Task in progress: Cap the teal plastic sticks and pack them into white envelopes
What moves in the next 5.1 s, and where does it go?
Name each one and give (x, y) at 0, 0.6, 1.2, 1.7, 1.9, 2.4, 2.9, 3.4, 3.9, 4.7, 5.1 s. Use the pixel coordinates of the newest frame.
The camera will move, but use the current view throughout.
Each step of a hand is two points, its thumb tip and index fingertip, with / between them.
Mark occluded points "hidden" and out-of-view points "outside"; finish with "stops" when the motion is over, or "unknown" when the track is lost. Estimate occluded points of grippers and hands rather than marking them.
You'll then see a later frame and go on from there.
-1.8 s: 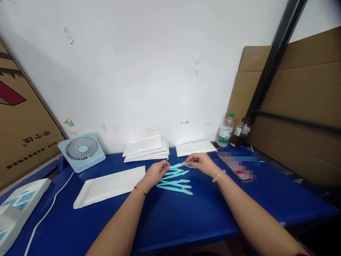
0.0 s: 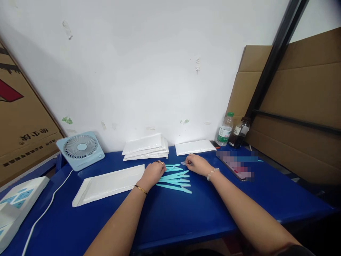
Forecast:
left hand: (165, 167)/(164, 171) (167, 166)/(166, 169) (170, 174)/(169, 174) (175, 177)/(172, 175) (173, 175)/(172, 176) (174, 178)/(172, 176) (169, 175)/(169, 179) (169, 174)/(168, 178) (170, 174)/(170, 178) (167, 170)/(165, 171) (169, 171)/(167, 172)
right hand: (189, 165)/(188, 165) (187, 168)/(186, 169) (197, 161)/(196, 162) (194, 169)/(193, 168) (193, 169)/(193, 168) (195, 167)/(192, 168) (195, 168)/(193, 170) (194, 171)/(192, 172) (189, 174)/(188, 175) (193, 166)/(191, 168) (187, 169)/(186, 171)

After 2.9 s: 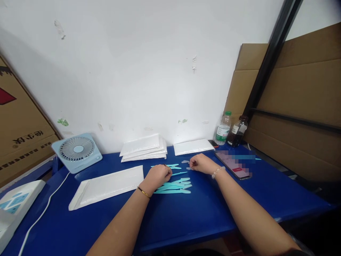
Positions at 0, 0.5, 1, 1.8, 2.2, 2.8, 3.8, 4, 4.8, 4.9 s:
left hand: (167, 175)/(167, 179) (167, 175)/(167, 179) (169, 175)/(168, 179) (165, 171)/(164, 172) (167, 172)/(166, 172) (160, 167)/(162, 168) (168, 188)/(169, 180) (170, 189)/(171, 184) (174, 147)/(180, 155) (177, 151)/(181, 155)
right hand: (194, 168)/(191, 170) (192, 171)/(190, 172) (188, 174)/(186, 175) (191, 166)/(190, 168) (185, 169)/(185, 171) (186, 164)/(184, 165) (181, 188)/(177, 179) (181, 188)/(176, 183) (169, 174)/(166, 169) (169, 175)/(169, 174)

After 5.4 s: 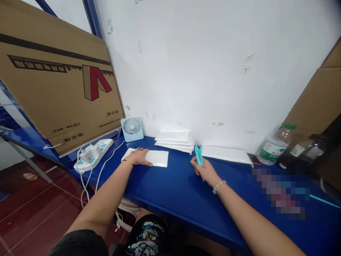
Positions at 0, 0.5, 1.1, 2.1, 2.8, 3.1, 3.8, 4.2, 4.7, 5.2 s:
white padded envelope: (147, 157) (175, 202) (185, 173) (180, 155) (196, 150) (224, 145) (226, 149) stops
bunch of teal plastic sticks: (200, 159) (208, 159) (214, 158) hidden hidden hidden hidden hidden hidden hidden
white padded envelope: hidden hidden hidden hidden hidden hidden (169, 141) (177, 151) (179, 147) (166, 129)
bunch of teal plastic sticks: hidden hidden hidden hidden hidden hidden hidden hidden (198, 167) (186, 166)
left hand: (153, 167)/(151, 151) (159, 181)/(174, 161) (184, 186)/(190, 172) (184, 152)/(184, 140) (182, 145)/(179, 137) (173, 143)/(172, 141) (170, 141)/(175, 142) (164, 138)/(165, 136) (173, 130)/(171, 129) (167, 113)/(164, 110)
right hand: (192, 162)/(193, 163) (200, 161)/(200, 161) (212, 160)/(210, 160) (198, 137)/(188, 133) (203, 131)/(212, 138) (243, 141)/(245, 146) (180, 141)/(179, 137) (198, 162)/(201, 161) (191, 176)/(192, 155) (190, 171)/(190, 160)

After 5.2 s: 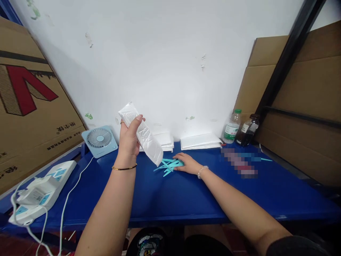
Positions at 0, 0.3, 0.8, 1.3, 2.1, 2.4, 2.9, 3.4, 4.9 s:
white padded envelope: (142, 134) (136, 134) (117, 169) stops
bunch of teal plastic sticks: (170, 166) (167, 168) (173, 165) (178, 166) (176, 170) stops
left hand: (139, 117)/(136, 114) (149, 130)/(138, 117) (164, 181)/(165, 157) (181, 169)/(176, 155) (173, 161)/(172, 159) (173, 162)/(172, 162) (173, 157)/(172, 159) (175, 161)/(174, 161) (172, 167)/(171, 166)
right hand: (175, 169)/(172, 158) (176, 170)/(172, 158) (184, 171)/(179, 155) (186, 163)/(183, 155) (184, 159)/(183, 158) (181, 159)/(182, 159) (184, 157)/(186, 158) (184, 161)/(186, 161) (186, 170)/(189, 168)

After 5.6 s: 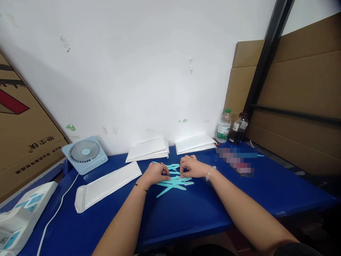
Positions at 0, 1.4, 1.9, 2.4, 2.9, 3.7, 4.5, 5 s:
left hand: (170, 179)/(169, 177) (172, 172)/(170, 176) (170, 173)/(169, 172) (168, 173)/(166, 175) (172, 177)/(170, 175) (172, 186)/(170, 185) (166, 166)/(165, 168) (169, 170)/(169, 171)
right hand: (181, 177)/(183, 176) (181, 172)/(184, 171) (187, 182)/(188, 178) (187, 169)/(188, 169) (186, 187)/(187, 183) (183, 169)/(187, 172) (183, 161)/(186, 163) (180, 168)/(183, 170)

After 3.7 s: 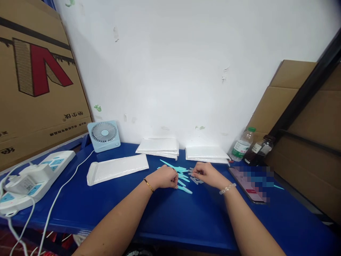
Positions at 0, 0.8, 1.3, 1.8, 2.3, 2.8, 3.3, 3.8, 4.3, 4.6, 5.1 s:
left hand: (178, 188)/(175, 186) (176, 166)/(174, 168) (178, 171)/(178, 172) (172, 178)/(173, 177) (178, 166)/(176, 168) (178, 166)/(175, 167) (180, 180)/(177, 178) (174, 169)/(173, 173) (180, 171)/(178, 174) (181, 177)/(180, 177) (176, 174)/(174, 175)
right hand: (192, 174)/(195, 178) (194, 166)/(196, 169) (190, 172)/(192, 175) (197, 181)/(196, 179) (194, 166)/(193, 168) (196, 161)/(196, 163) (195, 174)/(196, 174) (196, 174)/(196, 175) (191, 174)/(189, 174) (195, 175)/(193, 176) (197, 178)/(197, 178)

